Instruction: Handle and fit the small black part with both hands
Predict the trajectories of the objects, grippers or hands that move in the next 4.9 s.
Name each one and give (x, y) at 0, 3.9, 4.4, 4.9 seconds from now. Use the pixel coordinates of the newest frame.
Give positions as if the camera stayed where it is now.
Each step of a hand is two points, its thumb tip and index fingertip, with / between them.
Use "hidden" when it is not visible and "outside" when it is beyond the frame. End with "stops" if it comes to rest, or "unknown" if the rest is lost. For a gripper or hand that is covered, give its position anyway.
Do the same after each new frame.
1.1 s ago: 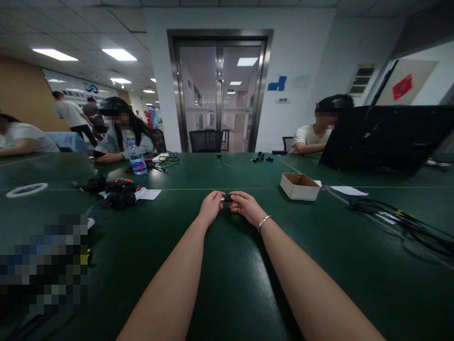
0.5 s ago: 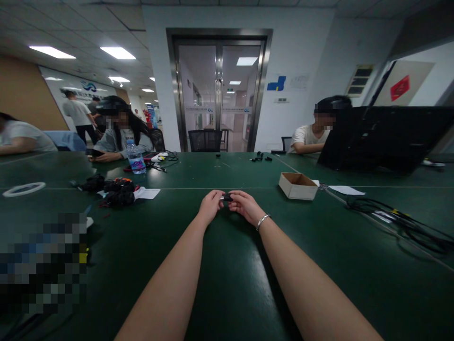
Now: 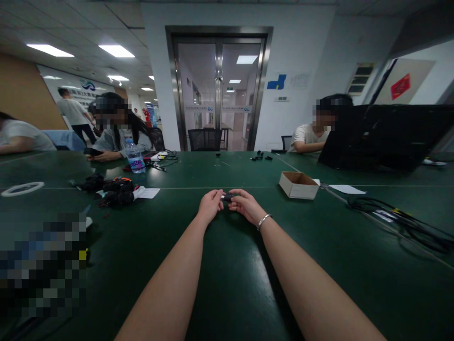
left hand: (223, 190)/(226, 196) (232, 206)/(228, 206) (231, 205)/(228, 205) (223, 193)/(221, 194)

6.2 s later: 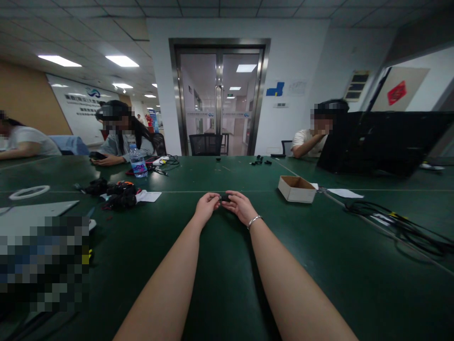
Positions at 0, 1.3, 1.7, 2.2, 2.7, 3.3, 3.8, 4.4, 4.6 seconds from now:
left hand: (221, 196)/(219, 196) (221, 197)/(218, 198) (222, 197)/(220, 198) (220, 194)/(218, 202) (214, 192)/(214, 207) (219, 196)/(218, 199) (218, 195)/(218, 192) stops

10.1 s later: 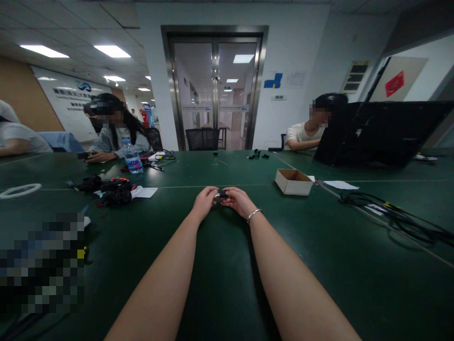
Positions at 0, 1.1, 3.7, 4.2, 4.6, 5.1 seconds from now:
small black part with metal tip: (221, 194) (222, 194) hidden (321, 238) (231, 199) (223, 196)

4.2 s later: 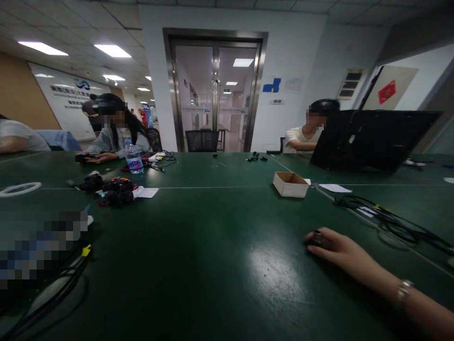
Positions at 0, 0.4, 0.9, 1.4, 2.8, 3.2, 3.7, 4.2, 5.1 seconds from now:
small black part with metal tip: (316, 238) (231, 200) (223, 197) (223, 195) (220, 195) stops
right hand: (311, 246)/(307, 240) (226, 209)/(229, 205) (216, 205)/(219, 202) (219, 201)/(219, 194) (222, 193)/(222, 193) (222, 195)/(221, 192) (222, 193)/(222, 194) (221, 194)/(223, 192) (220, 199)/(222, 190)

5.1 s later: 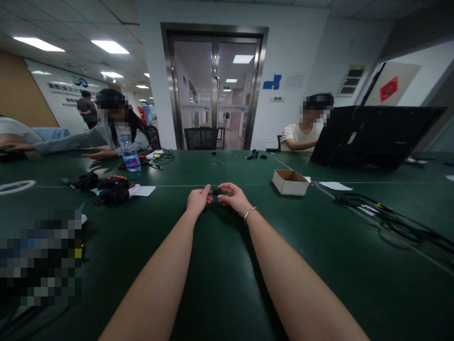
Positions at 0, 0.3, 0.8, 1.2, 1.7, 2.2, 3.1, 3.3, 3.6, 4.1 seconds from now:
small black part with metal tip: (216, 192) (217, 191) hidden hidden hidden (235, 189) stops
left hand: (210, 184)/(211, 196) (215, 188)/(215, 192) (232, 195)/(242, 194) (237, 199)/(247, 198) (237, 199)/(246, 197) (221, 184)/(219, 174) (207, 155)/(214, 146) (208, 155)/(216, 147) (210, 161)/(220, 156) (216, 185)/(216, 175)
right hand: (217, 197)/(219, 188) (219, 192)/(222, 189) (233, 184)/(232, 186) (235, 184)/(232, 184) stops

